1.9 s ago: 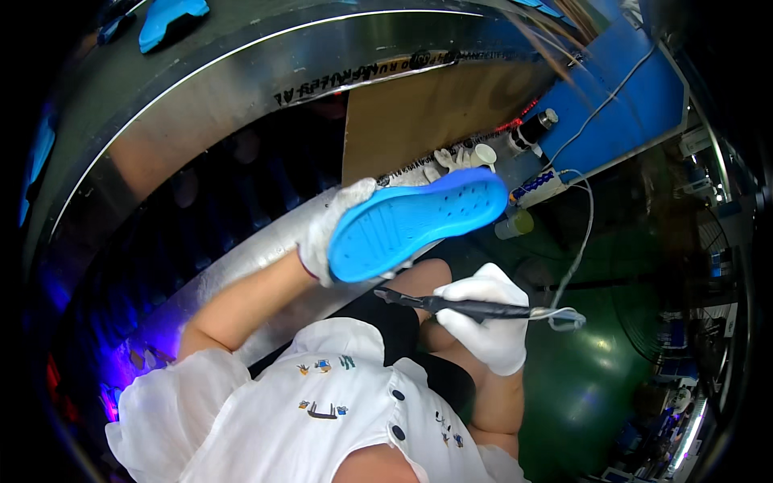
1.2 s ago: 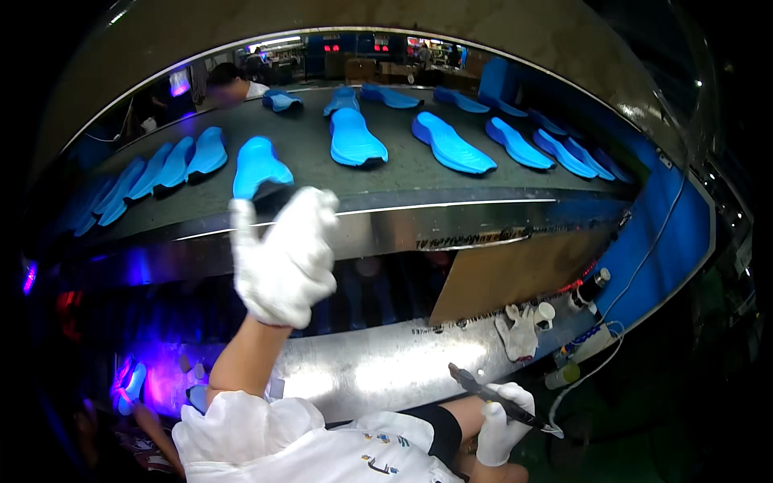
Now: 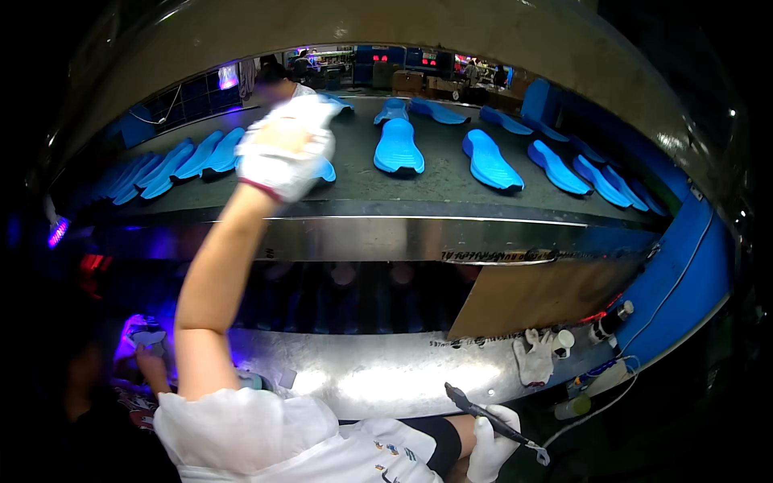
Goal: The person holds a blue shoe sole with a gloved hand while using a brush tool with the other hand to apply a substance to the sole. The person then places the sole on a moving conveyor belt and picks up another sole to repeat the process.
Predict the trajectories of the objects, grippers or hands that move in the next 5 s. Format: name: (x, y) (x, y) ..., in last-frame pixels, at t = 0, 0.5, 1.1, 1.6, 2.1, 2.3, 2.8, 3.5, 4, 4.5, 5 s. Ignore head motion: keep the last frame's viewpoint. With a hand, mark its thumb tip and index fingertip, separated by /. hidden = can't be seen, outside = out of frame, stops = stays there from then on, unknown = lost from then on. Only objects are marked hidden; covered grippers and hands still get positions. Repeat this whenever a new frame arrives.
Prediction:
black brush with feed tube: (487, 415) (486, 418) (506, 414) (461, 391) (477, 387) (464, 400) (442, 415) (446, 422) (468, 425) (472, 429) (510, 417)
blue shoe sole: (225, 152) (226, 132) (447, 378) (446, 367) (462, 366) (457, 363) (467, 357) (475, 389) (473, 385) (477, 388) (477, 374)
left hand: (321, 128)/(328, 110) (213, 122)/(212, 110) (425, 416)/(421, 409) (420, 354)/(446, 371) (440, 364)/(458, 380) (428, 350)/(461, 370) (434, 340)/(474, 365) (450, 355)/(472, 354) (443, 366)/(465, 353) (442, 373)/(463, 359) (468, 337)/(475, 362)
right hand: (480, 419)/(492, 411) (478, 418)/(484, 410) (507, 413)/(512, 410) (448, 378)/(455, 379) (474, 388)/(483, 380) (451, 398)/(458, 390) (431, 408)/(442, 401) (436, 423)/(442, 411) (461, 426)/(466, 413) (458, 433)/(466, 418) (503, 424)/(505, 406)

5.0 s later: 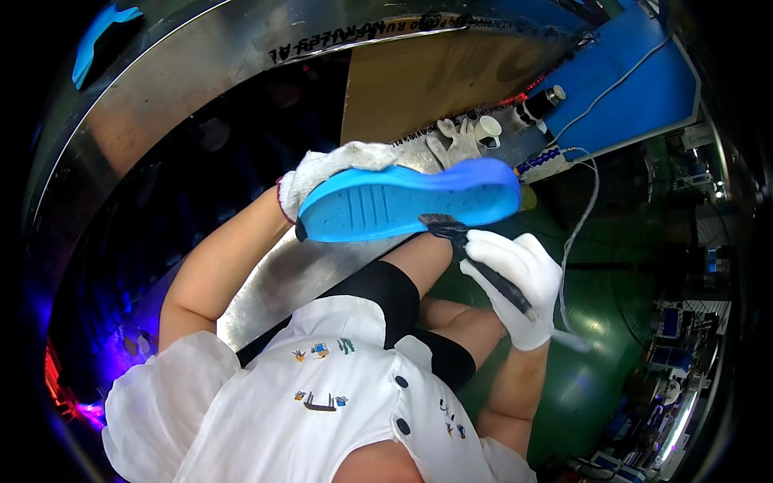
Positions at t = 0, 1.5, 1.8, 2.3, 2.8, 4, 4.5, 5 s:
black brush with feed tube: (481, 266) (462, 260) (482, 259) (474, 254) (401, 247) (437, 248) (400, 294) (431, 290)
blue shoe sole: (408, 202) (146, 4) stops
blue shoe sole: hidden hidden (379, 194) (387, 214) (391, 202) (393, 185) (413, 212) (414, 218)
right hand: (472, 274)/(471, 253) (452, 266)/(460, 251) (476, 263)/(481, 249) (464, 249)/(465, 237) (397, 242)/(405, 233) (401, 252)/(415, 239) (386, 296)/(386, 282) (405, 281)/(406, 265)

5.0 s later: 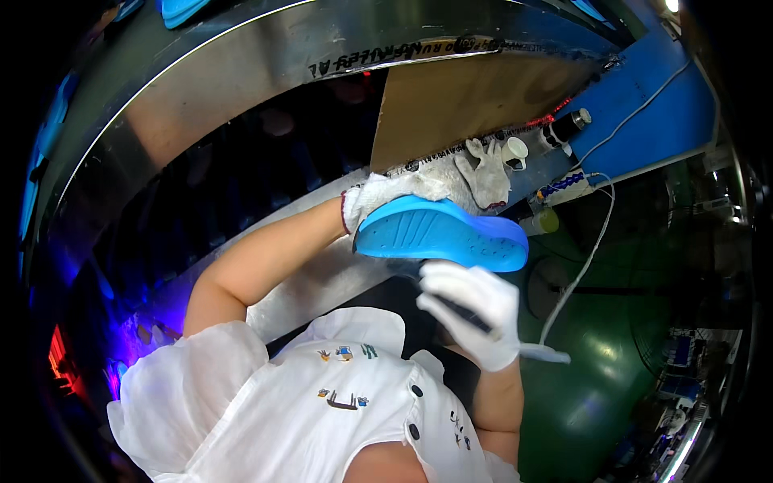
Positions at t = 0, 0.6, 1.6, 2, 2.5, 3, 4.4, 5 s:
black brush with feed tube: (453, 308) (461, 301) (494, 299) (477, 291) (456, 280) (498, 263) (431, 247) (413, 289)
blue shoe sole: (441, 237) (437, 224) (186, 54) (112, 50) stops
left hand: (433, 194)/(452, 177) (429, 207)/(452, 191) (63, 110)/(186, 6) (465, 16)/outside (62, 140)/(60, 139) (199, 177)/(186, 157) (380, 208)/(423, 217) (379, 193)/(433, 206)
right hand: (429, 298)/(431, 282) (452, 300)/(453, 284) (462, 304)/(485, 285) (453, 295)/(471, 277) (435, 285)/(449, 267) (485, 262)/(493, 248) (422, 241)/(432, 232) (405, 285)/(416, 271)

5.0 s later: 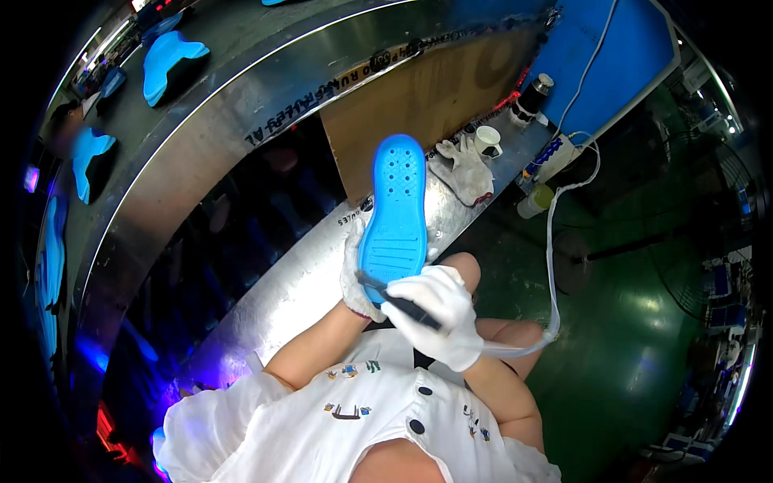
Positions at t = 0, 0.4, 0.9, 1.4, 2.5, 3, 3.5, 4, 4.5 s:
black brush with feed tube: (402, 304) (421, 280) (436, 293) (451, 298) (512, 314) (472, 300) (472, 274) (468, 253) (424, 259)
blue shoe sole: (395, 220) (407, 224) (421, 245) (405, 247) (179, 255) (43, 235) hidden hidden hidden
blue shoe sole: hidden hidden hidden hidden hidden hidden (219, 265) (379, 246) (386, 231)
left hand: (358, 221)/(413, 219) (372, 207)/(423, 218) (402, 219)/(422, 217) (405, 225)/(428, 223) (150, 230)/(260, 192) (53, 262)/(40, 232) (221, 279)/(224, 244) (356, 275)/(353, 255) (352, 240)/(391, 235)
right hand: (395, 302)/(398, 287) (412, 296)/(414, 283) (418, 308)/(417, 292) (438, 313)/(437, 297) (503, 334)/(511, 293) (453, 306)/(459, 287) (452, 275)/(456, 260) (457, 252)/(460, 246) (396, 264)/(401, 255)

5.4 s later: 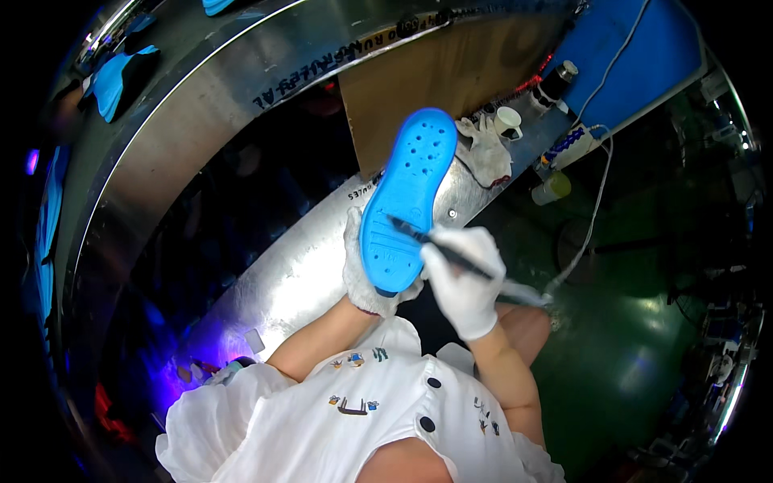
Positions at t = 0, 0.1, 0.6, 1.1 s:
black brush with feed tube: (441, 249) (408, 301) (421, 300) (436, 306)
blue shoe sole: (407, 200) (413, 195) (441, 228) (437, 234)
left hand: (348, 208)/(413, 203) (350, 201)/(420, 202) (391, 192)/(434, 201) (381, 210)/(412, 210)
right hand: (425, 256)/(430, 242) (394, 295)/(398, 283) (410, 300)/(408, 287) (425, 306)/(421, 288)

